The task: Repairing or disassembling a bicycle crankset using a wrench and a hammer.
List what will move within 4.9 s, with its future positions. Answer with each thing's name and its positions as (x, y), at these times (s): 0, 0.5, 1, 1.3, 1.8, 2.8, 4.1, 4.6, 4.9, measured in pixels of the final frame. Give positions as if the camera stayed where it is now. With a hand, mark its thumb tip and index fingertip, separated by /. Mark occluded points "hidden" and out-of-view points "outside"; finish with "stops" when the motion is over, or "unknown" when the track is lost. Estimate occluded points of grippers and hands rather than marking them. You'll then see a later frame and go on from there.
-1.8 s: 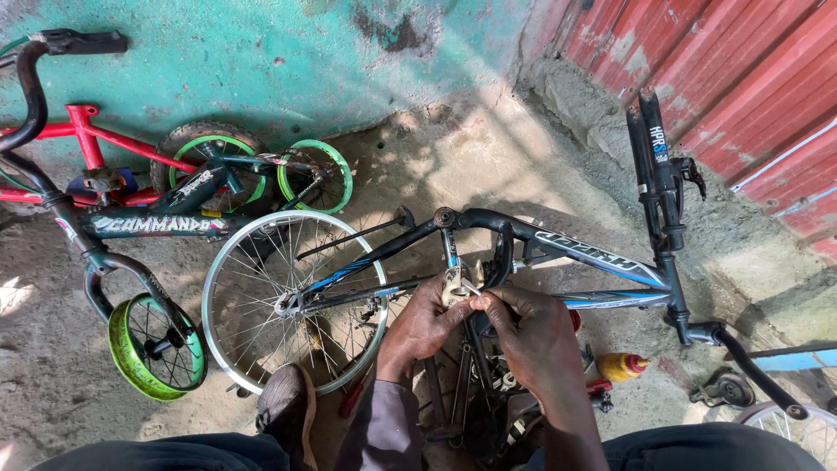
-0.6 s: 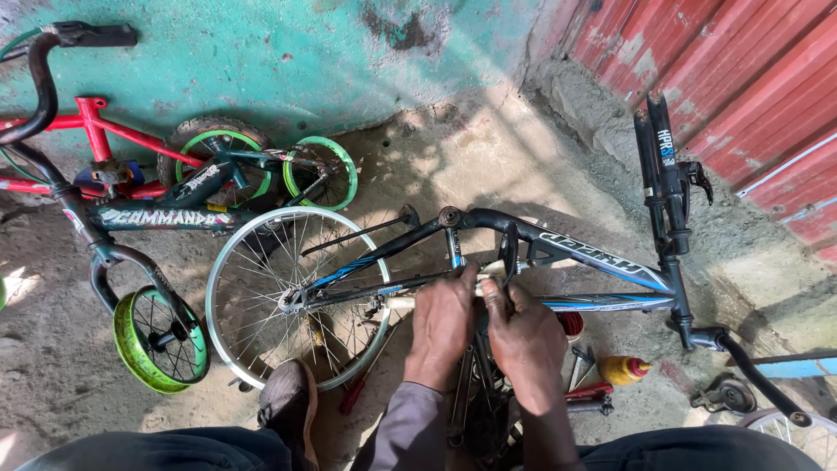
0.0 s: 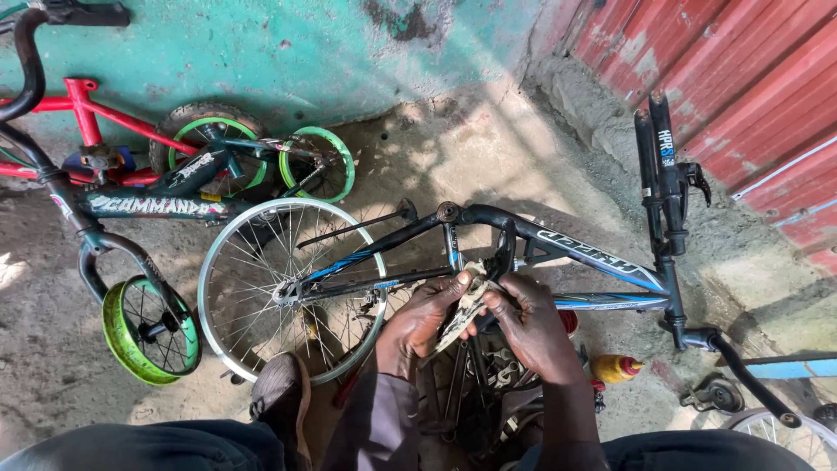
silver crank arm: (463, 309) (455, 296) (459, 283) (464, 280) (494, 272) (456, 279) (444, 294) stops
thin metal rod: hidden hidden hidden hidden hidden (498, 291) (505, 302) (496, 318) (485, 315)
left hand: (470, 274)/(479, 293) (462, 271)/(463, 287) (456, 261)/(456, 275) (457, 256)/(458, 272) (474, 303)/(471, 302) (479, 311)/(471, 288) (461, 298)/(455, 295) (455, 293)/(455, 287) (443, 290)/(454, 280)
right hand: (490, 290)/(486, 296) (449, 303)/(481, 318) (442, 296)/(478, 311) (451, 291)/(477, 303) (515, 265)/(513, 286) (517, 294)/(508, 298) (537, 301)/(518, 302) (523, 312)/(517, 318) (503, 312)/(502, 325)

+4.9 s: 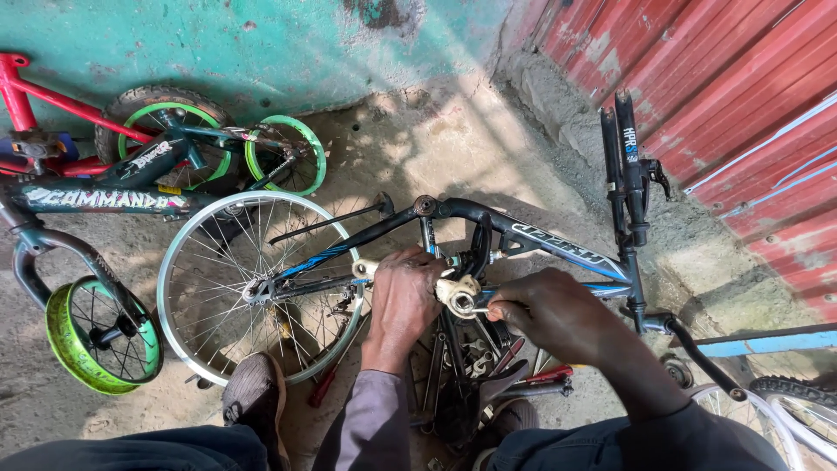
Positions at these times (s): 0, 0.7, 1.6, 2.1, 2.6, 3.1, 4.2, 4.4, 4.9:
silver crank arm: (432, 287) (415, 281) (464, 298) (471, 321) (469, 308) (464, 336) (433, 329) (433, 330) (431, 309)
thin metal rod: (480, 310) (451, 304) (515, 285) hidden hidden hidden hidden hidden hidden
left hand: (435, 287)/(446, 276) (423, 280)/(423, 268) (475, 300)/(466, 306) (478, 271)/(484, 294) (470, 262)/(478, 292) (467, 270)/(475, 288) (421, 291)/(425, 298) (423, 292)/(426, 299) (418, 270)/(421, 290)
right hand: (497, 307)/(496, 319) (465, 310)/(466, 319) (500, 294)/(502, 290) (537, 215)/(516, 226) (522, 226)/(504, 238) (507, 233)/(491, 242) (455, 283)/(462, 275) (457, 289)/(465, 280) (455, 261)/(442, 263)

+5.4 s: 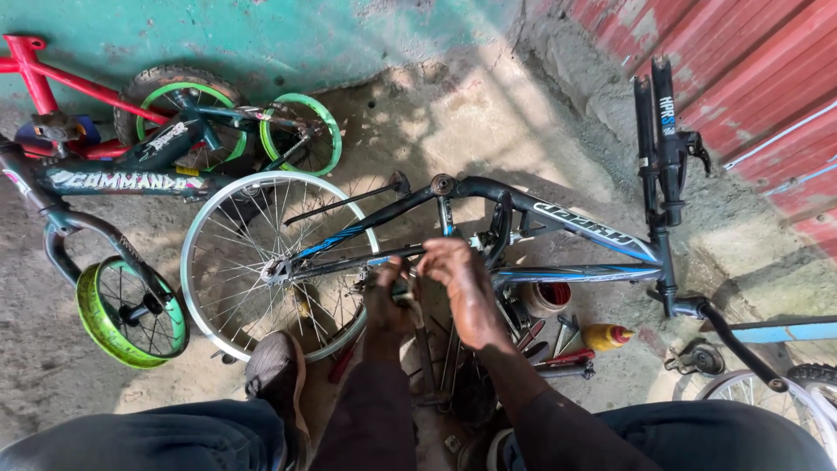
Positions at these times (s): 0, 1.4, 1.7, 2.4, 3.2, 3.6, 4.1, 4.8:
silver crank arm: (396, 287) (361, 279) (359, 284) (369, 273) (381, 270) (412, 299) (415, 341) (406, 335)
red-handled screwdriver: (345, 357) hidden (463, 323) (411, 328) (427, 317) (447, 339) (441, 370) (443, 373)
thin metal rod: hidden (303, 240) (302, 243) (293, 226) hidden hidden hidden hidden
left hand: (390, 259)/(395, 283) (303, 251)/(320, 254) (290, 259)/(315, 254) (306, 256)/(324, 247) (363, 260)/(367, 266) (407, 293)/(405, 296) (402, 325)/(413, 328) (400, 336)/(409, 333)
right hand: (464, 247)/(431, 244) (387, 367)/(397, 365) (456, 356)/(458, 342) (434, 383)/(424, 344) (458, 377)/(446, 335) (470, 371)/(467, 360) (462, 392)/(460, 391) (464, 397)/(461, 387)

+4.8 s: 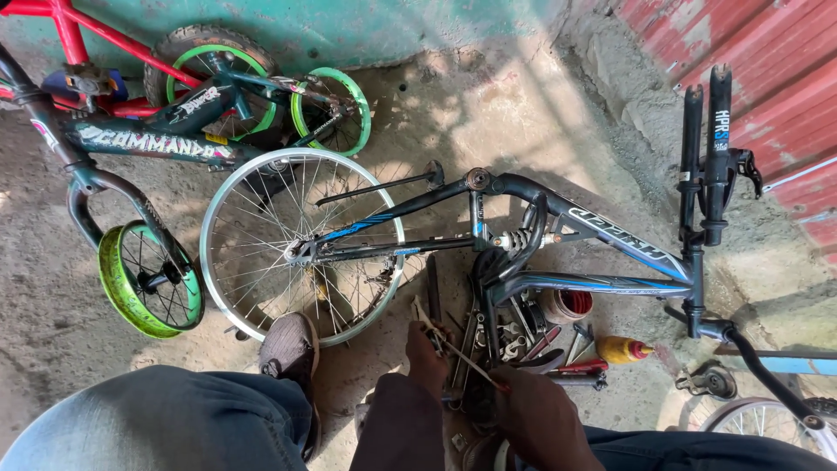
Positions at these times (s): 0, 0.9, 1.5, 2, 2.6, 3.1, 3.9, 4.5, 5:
silver crank arm: (428, 324) (426, 319) (423, 321) (410, 324) (425, 340) (422, 340) (423, 343) (424, 330) (432, 325)
red-handled screwdriver: (473, 366) (457, 365) (452, 365) (437, 367) (443, 370) (442, 379) hidden hidden hidden
left hand: (422, 325)/(432, 323) (417, 318)/(433, 320) (410, 320)/(428, 323) (400, 320)/(414, 321) (420, 341)/(431, 338) (414, 338)/(431, 334) (407, 338)/(427, 341) (406, 332)/(429, 334) (400, 339)/(426, 344)
right hand: (500, 393)/(494, 382) (473, 398)/(471, 387) (461, 390)/(454, 389) (448, 389)/(442, 375) (454, 397)/(456, 407) (450, 403)/(445, 395) (428, 373)/(435, 367) (445, 348)/(448, 344) (471, 307)/(467, 307)

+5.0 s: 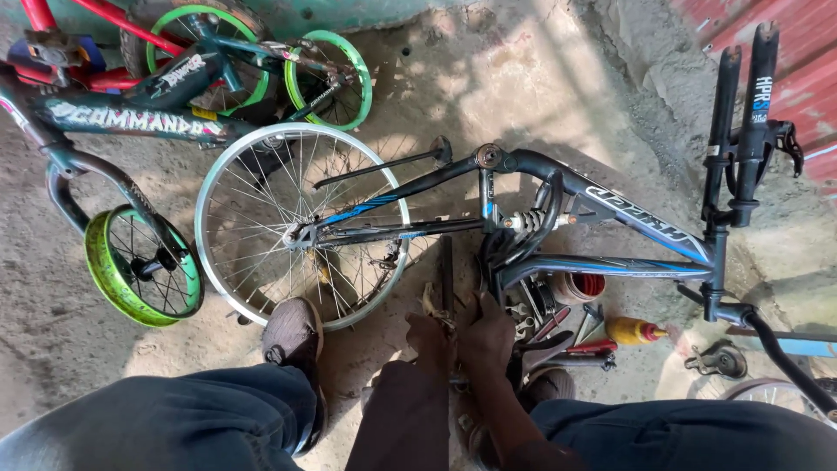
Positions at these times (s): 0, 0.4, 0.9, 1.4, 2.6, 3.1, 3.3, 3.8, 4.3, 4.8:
silver crank arm: (435, 309) (411, 320) (431, 312) (466, 308) (422, 248) (410, 240) (418, 244) (414, 247) (425, 245) (416, 238)
red-handled screwdriver: hidden (441, 338) (444, 333) (472, 336) (517, 356) (522, 343) (517, 342) (488, 323) (490, 325) (484, 318)
left hand: (402, 324)/(429, 328) (369, 333)/(407, 337) (380, 317)/(415, 318) (408, 278)/(470, 271) (369, 233)/(417, 231) (358, 237)/(403, 227) (371, 243)/(412, 229) (373, 262)/(412, 234) (373, 257)/(419, 236) (378, 235)/(410, 226)
right hand: (477, 297)/(472, 296) (466, 300)/(467, 297) (456, 347)/(459, 336) (502, 369)/(503, 359) (546, 401)/(547, 390) (543, 383)/(543, 363) (534, 382)/(533, 362) (502, 373)/(506, 347) (502, 373)/(494, 351) (504, 363)/(483, 347)

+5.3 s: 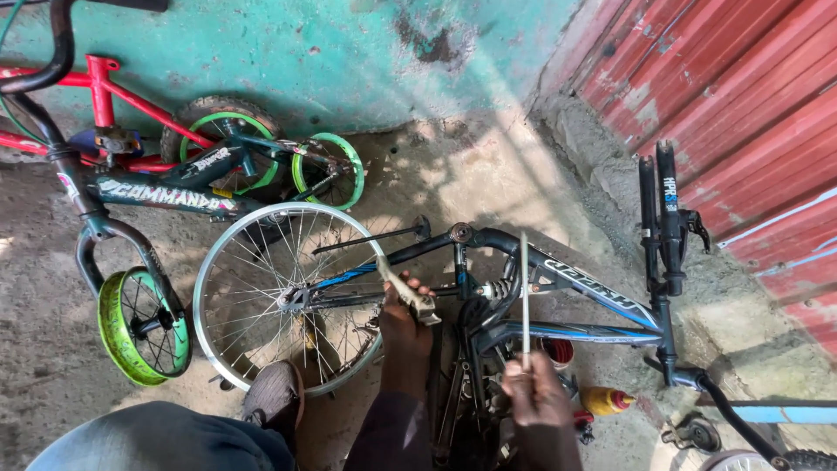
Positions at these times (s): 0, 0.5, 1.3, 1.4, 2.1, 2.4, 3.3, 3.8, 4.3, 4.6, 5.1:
silver crank arm: (407, 290) (456, 287) (478, 292) (480, 290) (483, 301) (474, 286) (442, 286) (449, 302) (488, 282) (492, 288) (494, 292)
red-handled screwdriver: (526, 318) (485, 304) (516, 314) (524, 310) (550, 314) (521, 312) (481, 311) (473, 315) (523, 306) (510, 309) (505, 310)
left hand: (387, 284)/(404, 273) (446, 292)/(453, 296) (488, 314)/(483, 305) (496, 312)/(495, 310) (513, 322)/(506, 321) (504, 326)/(499, 306) (430, 277)/(447, 304) (436, 281)/(448, 305) (490, 321)/(491, 300) (481, 316)/(488, 305) (481, 313)/(485, 312)
right hand: (509, 373)/(503, 372) (472, 343)/(477, 331) (500, 333)/(497, 318) (508, 329)/(501, 321) (523, 330)/(517, 332) (513, 337)/(496, 332) (456, 339)/(457, 333) (459, 344)/(452, 343) (497, 324)/(477, 324) (479, 329)/(470, 329) (479, 330)/(467, 331)

